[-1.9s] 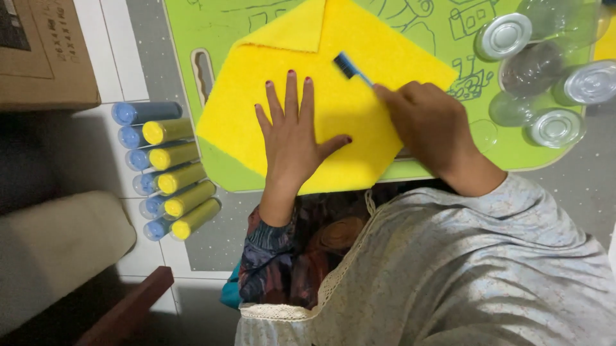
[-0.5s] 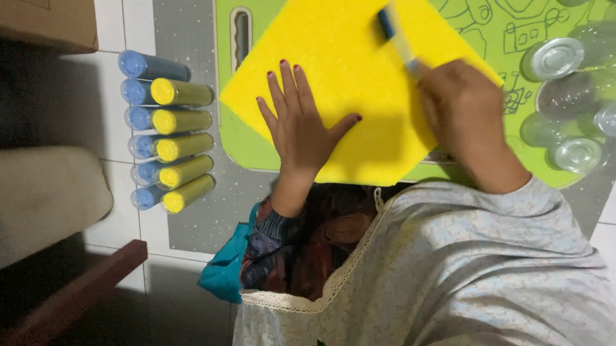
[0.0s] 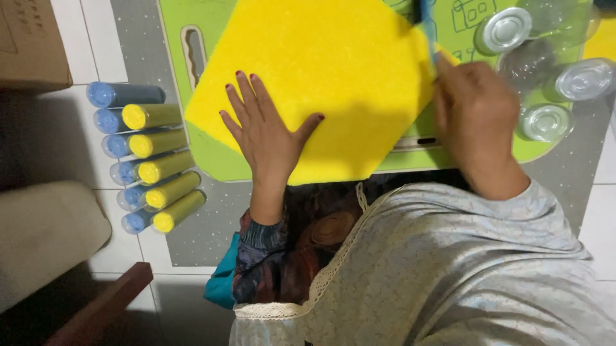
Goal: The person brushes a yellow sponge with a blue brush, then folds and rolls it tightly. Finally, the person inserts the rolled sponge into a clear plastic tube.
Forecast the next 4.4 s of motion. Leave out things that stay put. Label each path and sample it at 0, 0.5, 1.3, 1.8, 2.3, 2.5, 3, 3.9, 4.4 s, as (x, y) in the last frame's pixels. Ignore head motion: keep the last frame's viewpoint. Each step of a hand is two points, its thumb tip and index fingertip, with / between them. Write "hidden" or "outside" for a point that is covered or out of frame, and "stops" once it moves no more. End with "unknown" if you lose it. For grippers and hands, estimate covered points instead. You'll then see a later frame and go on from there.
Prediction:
yellow sponge cloth: (313, 82) (313, 82) (317, 67) (310, 64) stops
blue brush with black bristles: (431, 40) (458, 69) (391, 4) (326, 84) (374, 11) (363, 40) (340, 100) (399, 127) (411, 123)
left hand: (323, 116)/(252, 77) (322, 115)/(254, 76) (236, 97)/(201, 66) (319, 122)/(250, 77) (320, 123)/(251, 78) (319, 123)/(252, 78) (304, 112)/(253, 78) (284, 109)/(251, 79) (284, 111)/(251, 81)
right hand: (441, 79)/(437, 54) (460, 103)/(460, 81) (422, 8)/(419, 5) (348, 84)/(354, 96) (386, 46)/(380, 18) (388, 37)/(381, 27) (350, 100)/(388, 135) (415, 139)/(410, 132) (422, 148)/(420, 137)

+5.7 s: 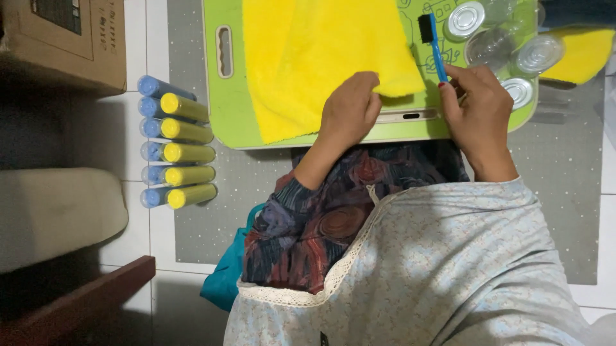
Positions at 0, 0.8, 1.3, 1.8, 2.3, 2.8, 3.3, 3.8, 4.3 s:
yellow sponge cloth: (327, 53) (329, 73) (337, 73) (337, 73) (337, 73) (342, 71) (336, 73) (335, 35) (328, 71)
blue brush with black bristles: (439, 60) hidden hidden hidden (472, 11) (435, 24) (435, 24) (435, 24) (432, 70)
left hand: (374, 93)/(378, 83) (334, 106)/(286, 75) (316, 79)/(269, 54) (318, 83)/(274, 56) (315, 79)/(287, 54) (261, 64)/(258, 67) (238, 62)/(224, 55) (216, 59)/(222, 55) (335, 104)/(335, 96)
right hand: (448, 83)/(444, 66) (388, 36)/(382, 33) (317, 37)/(310, 36) unknown

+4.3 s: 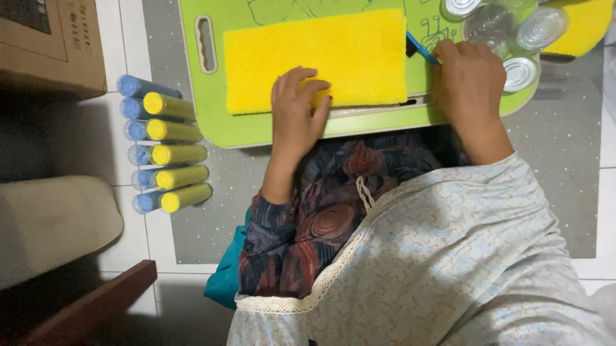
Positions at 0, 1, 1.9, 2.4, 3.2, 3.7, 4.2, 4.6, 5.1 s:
yellow sponge cloth: (316, 60) (324, 57) (332, 69) (331, 70) (334, 71) (331, 68) (324, 72) (323, 72) (379, 127)
blue brush with black bristles: (428, 56) (450, 44) (450, 25) (435, 25) (450, 48) stops
left hand: (326, 97)/(326, 87) (400, 83)/(397, 84) (401, 125)/(401, 115) (406, 126)/(404, 121) (429, 163)/(439, 147) (431, 123)/(425, 111) (398, 128)/(398, 125) (372, 131)/(374, 131) (338, 167)/(348, 167)
right hand: (445, 63)/(446, 61) (445, 59)/(442, 44) (451, 37)/(452, 17) (428, 48)/(430, 33) (437, 166)/(445, 146) (452, 116)/(476, 99) (440, 101)/(443, 102) (422, 88)/(427, 74) (487, 136)/(497, 127)

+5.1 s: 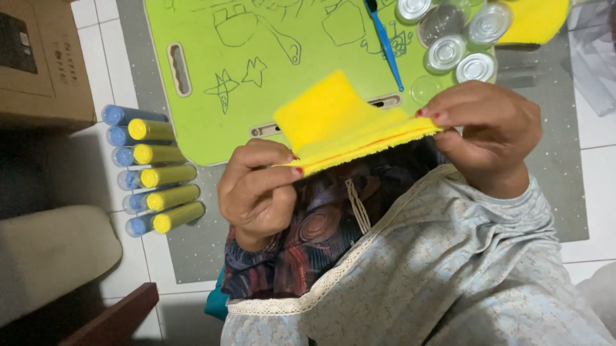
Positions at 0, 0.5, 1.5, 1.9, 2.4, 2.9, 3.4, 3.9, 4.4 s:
yellow sponge cloth: (342, 130) (356, 152) (358, 175) (370, 166) (369, 134) (282, 17) (295, 56) (296, 55) (299, 63)
left hand: (287, 171)/(298, 170) (317, 190)/(319, 178) (321, 198)/(334, 186) (324, 211)/(326, 200) (303, 132)/(293, 129) (255, 103)/(260, 94) (305, 154)/(302, 145) (310, 144)/(308, 138) (293, 67)/(287, 60)
right hand: (432, 128)/(438, 118) (435, 155)/(432, 154) (475, 217)/(473, 195) (472, 197)/(486, 181) (450, 93)/(473, 79) (365, 54)/(354, 42) (373, 126)/(362, 107) (364, 115)/(363, 113) (360, 114)/(362, 113)

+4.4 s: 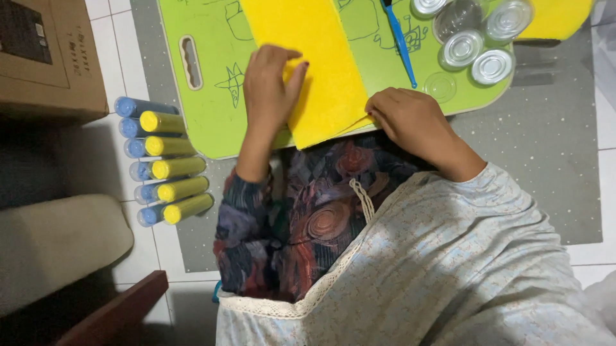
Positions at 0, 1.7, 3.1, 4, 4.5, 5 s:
yellow sponge cloth: (310, 60) (316, 33) (310, 71) (306, 64) (337, 151) (400, 204)
left hand: (304, 64)/(299, 57) outside (324, 149)/(315, 124) (299, 131)/(295, 128) (316, 195)/(312, 188) (354, 242)/(336, 235)
right hand: (372, 113)/(373, 112) (377, 98)/(377, 99) (366, 113)/(366, 111) (364, 115)/(352, 104) (411, 165)/(412, 149) (476, 194)/(523, 224)

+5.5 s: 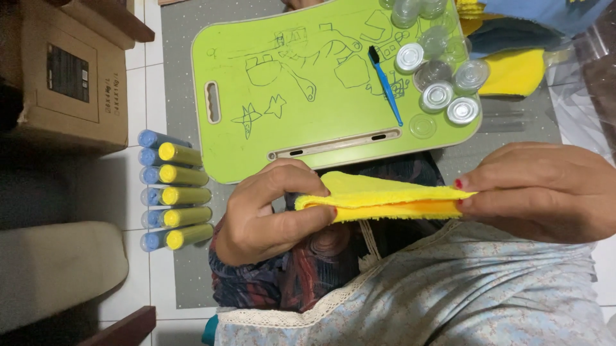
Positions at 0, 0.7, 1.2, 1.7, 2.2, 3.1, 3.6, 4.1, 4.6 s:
yellow sponge cloth: (385, 199) (370, 135) (321, 84) (328, 120) (330, 121) stops
left hand: (331, 215)/(333, 209) (303, 97)/(302, 95) (302, 133)/(303, 130) (319, 176)/(318, 177) (314, 173)/(314, 171) (308, 168)/(309, 163) (310, 165)/(315, 165) (319, 171)/(319, 162) (318, 172)/(320, 171)
right hand: (470, 218)/(465, 199) (445, 102)/(448, 91) (369, 105)/(368, 106) (370, 158)/(372, 161) (372, 153)/(371, 153) (374, 146)/(370, 142) (371, 149)/(366, 149) (357, 162)/(361, 150) (358, 161)/(367, 160)

